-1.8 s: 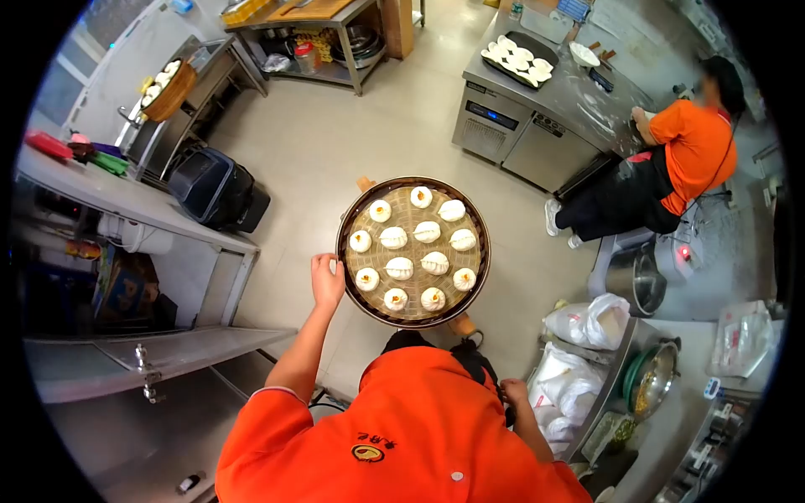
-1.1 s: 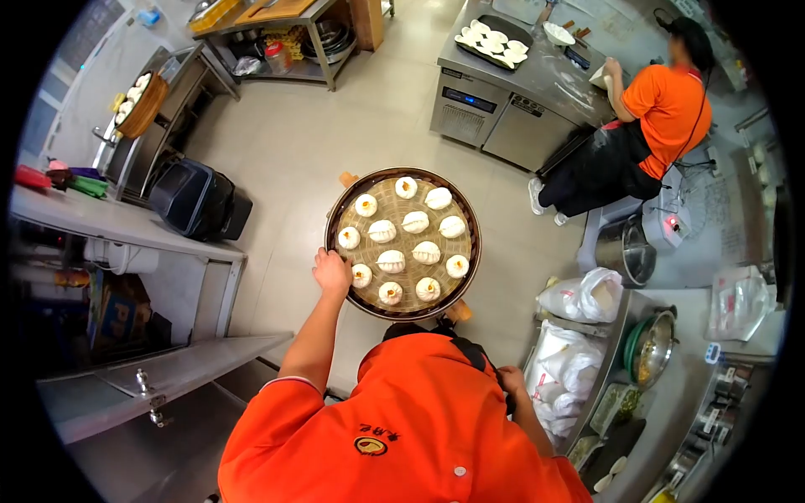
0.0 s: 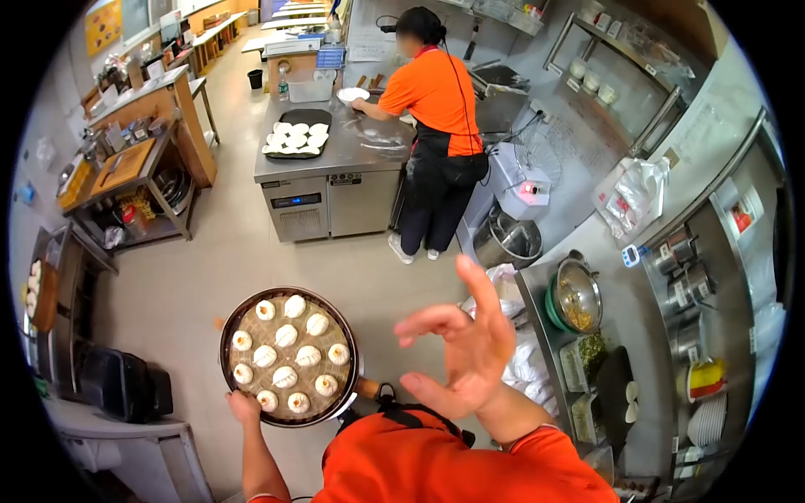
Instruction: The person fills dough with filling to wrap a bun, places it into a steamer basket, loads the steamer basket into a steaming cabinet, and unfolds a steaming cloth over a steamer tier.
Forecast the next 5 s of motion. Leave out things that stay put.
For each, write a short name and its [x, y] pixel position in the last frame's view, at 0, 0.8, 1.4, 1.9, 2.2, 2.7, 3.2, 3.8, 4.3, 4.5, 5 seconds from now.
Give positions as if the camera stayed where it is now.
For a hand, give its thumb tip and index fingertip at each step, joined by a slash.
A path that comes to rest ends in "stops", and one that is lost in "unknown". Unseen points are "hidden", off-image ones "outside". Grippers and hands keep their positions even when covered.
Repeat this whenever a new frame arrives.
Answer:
left hand: [246, 392]/[243, 395] [247, 399]/[239, 394] [289, 445]/[285, 443] [309, 464]/[318, 467] [312, 474]/[321, 476] [308, 463]/[309, 463] outside outside outside outside [195, 488]/[194, 486]
right hand: [401, 370]/[491, 296] [399, 374]/[397, 370] [446, 418]/[443, 415] [462, 442]/[456, 443] [469, 443]/[464, 446] [463, 413]/[463, 419] [364, 399]/[364, 380] [399, 389]/[402, 384] [226, 448]/[210, 415] [162, 413]/[153, 367] [122, 374]/[117, 327]

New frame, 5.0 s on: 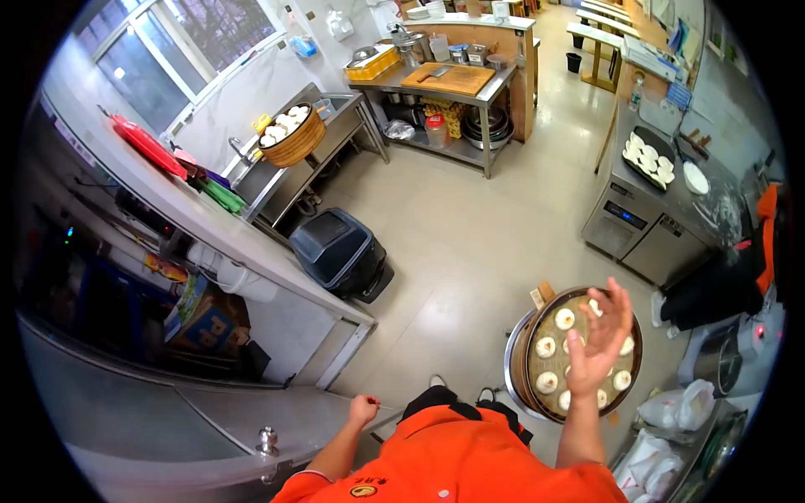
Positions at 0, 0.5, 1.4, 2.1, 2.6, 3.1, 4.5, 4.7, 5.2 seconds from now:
left hand: [378, 405]/[379, 403] [357, 350]/[356, 349] [372, 309]/[371, 308] [378, 309]/[378, 309] [355, 339]/[355, 336] [325, 213]/[324, 192] [371, 122]/[381, 120] [377, 123]/[387, 124] [402, 122]/[414, 127]
right hand: [576, 332]/[622, 287] [501, 235]/[550, 188] [456, 262]/[470, 228] [461, 293]/[469, 282] [456, 274]/[455, 264] [417, 269]/[419, 263] [449, 280]/[459, 275] [454, 287]/[464, 279] [469, 296]/[479, 291]

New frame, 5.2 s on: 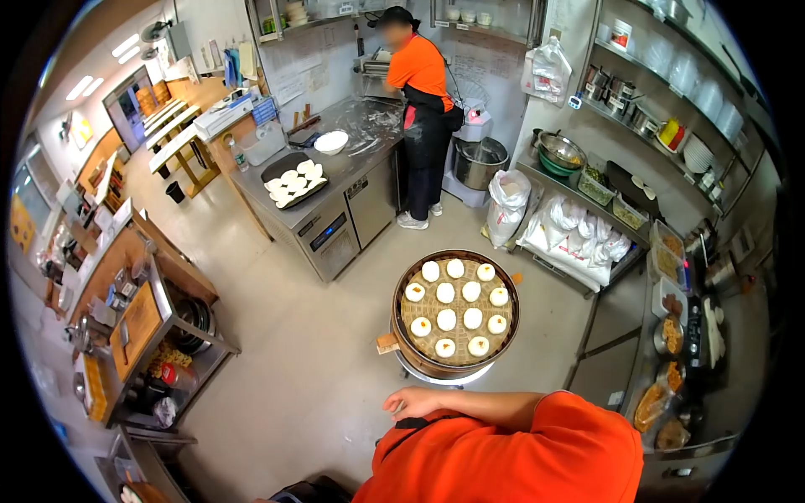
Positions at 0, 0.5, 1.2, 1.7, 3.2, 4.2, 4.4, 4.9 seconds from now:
stainless steel cabinet door: [692, 483] [692, 483] [692, 483] [692, 483] [692, 483] [692, 483] [657, 476] [664, 495]
left hand: [234, 459]/[240, 448] [234, 426]/[243, 418] [388, 355]/[393, 337] [398, 343]/[395, 335] [399, 338]/[392, 333] [336, 377]/[337, 376] [360, 354]/[359, 344] [393, 339]/[392, 329]
right hand: [394, 420]/[387, 409] [399, 402]/[389, 394] [453, 419]/[455, 415] [629, 469]/[638, 479] [516, 498]/outside [687, 472]/[680, 479] [679, 478]/[673, 483] [572, 483]/[570, 501]

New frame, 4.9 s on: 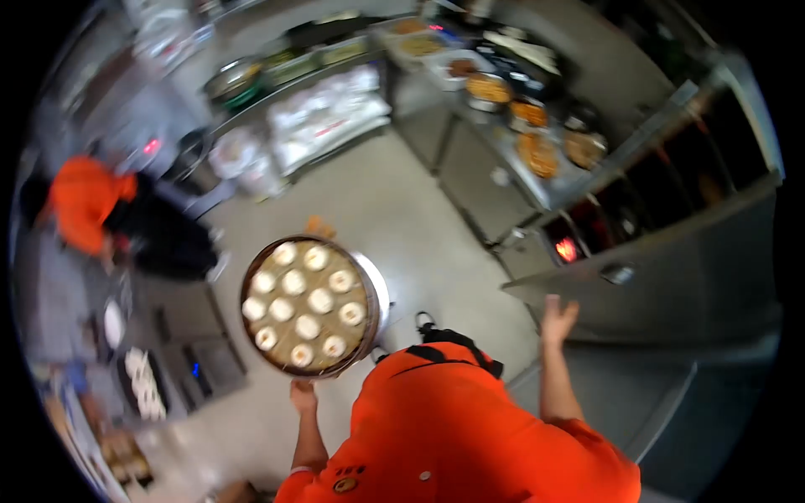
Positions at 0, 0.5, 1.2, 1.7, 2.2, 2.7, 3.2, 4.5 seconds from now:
stainless steel cabinet door: [667, 277] [664, 374] [627, 374] stops
left hand: [311, 383]/[301, 378] [302, 371]/[308, 373] [319, 402]/[304, 400] [323, 432]/[329, 432] [309, 407]/[298, 404] [305, 325]/[293, 315] [316, 333]/[305, 317] [276, 316]/[272, 319]
right hand: [557, 296]/[574, 299] [522, 358]/[530, 366] [490, 305]/[489, 303] [206, 445]/[119, 393] [456, 325]/[459, 325] [439, 329]/[440, 328] [467, 334]/[465, 333] [476, 339]/[476, 343]

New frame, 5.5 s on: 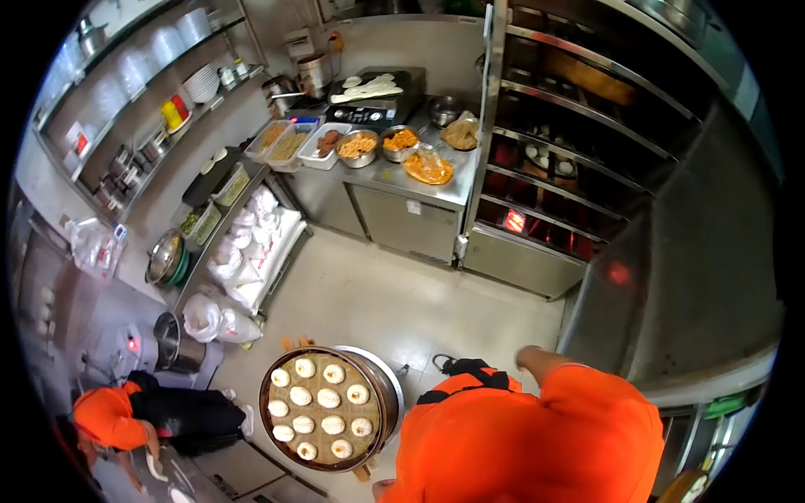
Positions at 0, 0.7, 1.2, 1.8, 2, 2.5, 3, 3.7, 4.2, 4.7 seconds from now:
left hand: [387, 465]/[390, 466] [413, 487]/[409, 484] [415, 483]/[419, 483] [432, 487]/[431, 485] [419, 481]/[420, 479] [414, 484]/[418, 484] [410, 486]/[411, 485] stops
right hand: [525, 369]/[527, 366] [510, 373]/[512, 373] [414, 352]/[414, 352] [470, 353]/[475, 351] [453, 356]/[452, 352] [469, 355]/[473, 356] [463, 355]/[458, 350] [466, 356]/[460, 355] [456, 354]/[460, 354] [454, 350]/[458, 351]

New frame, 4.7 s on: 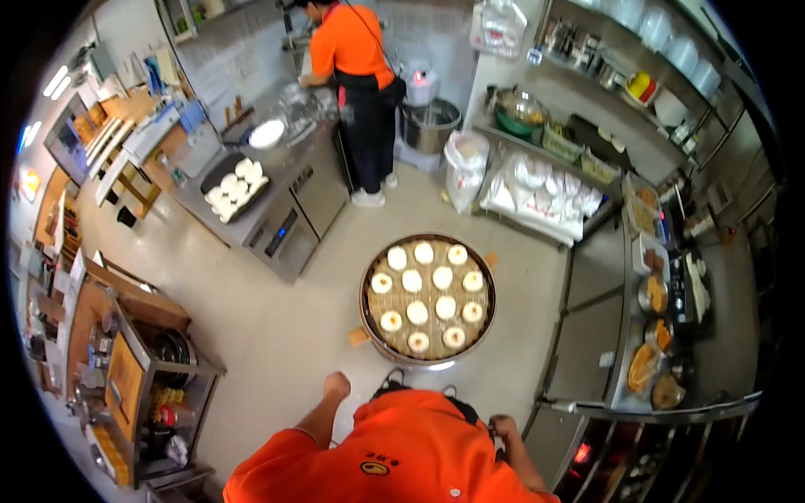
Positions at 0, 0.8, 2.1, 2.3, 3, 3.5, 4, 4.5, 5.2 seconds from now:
left hand: [344, 381]/[344, 382] [387, 290]/[384, 271] [418, 289]/[424, 277] [420, 287]/[423, 276] [407, 265]/[408, 248] [389, 260]/[391, 251] [285, 368]/[288, 368] [323, 338]/[321, 340] [368, 320]/[361, 335]
right hand: [488, 420]/[486, 423] [490, 417]/[489, 417] [489, 440]/[487, 440] [487, 442]/[484, 443] [488, 441]/[486, 442] [491, 438]/[489, 439] [539, 319]/[541, 311] [428, 260]/[412, 217] [543, 421]/[553, 411]

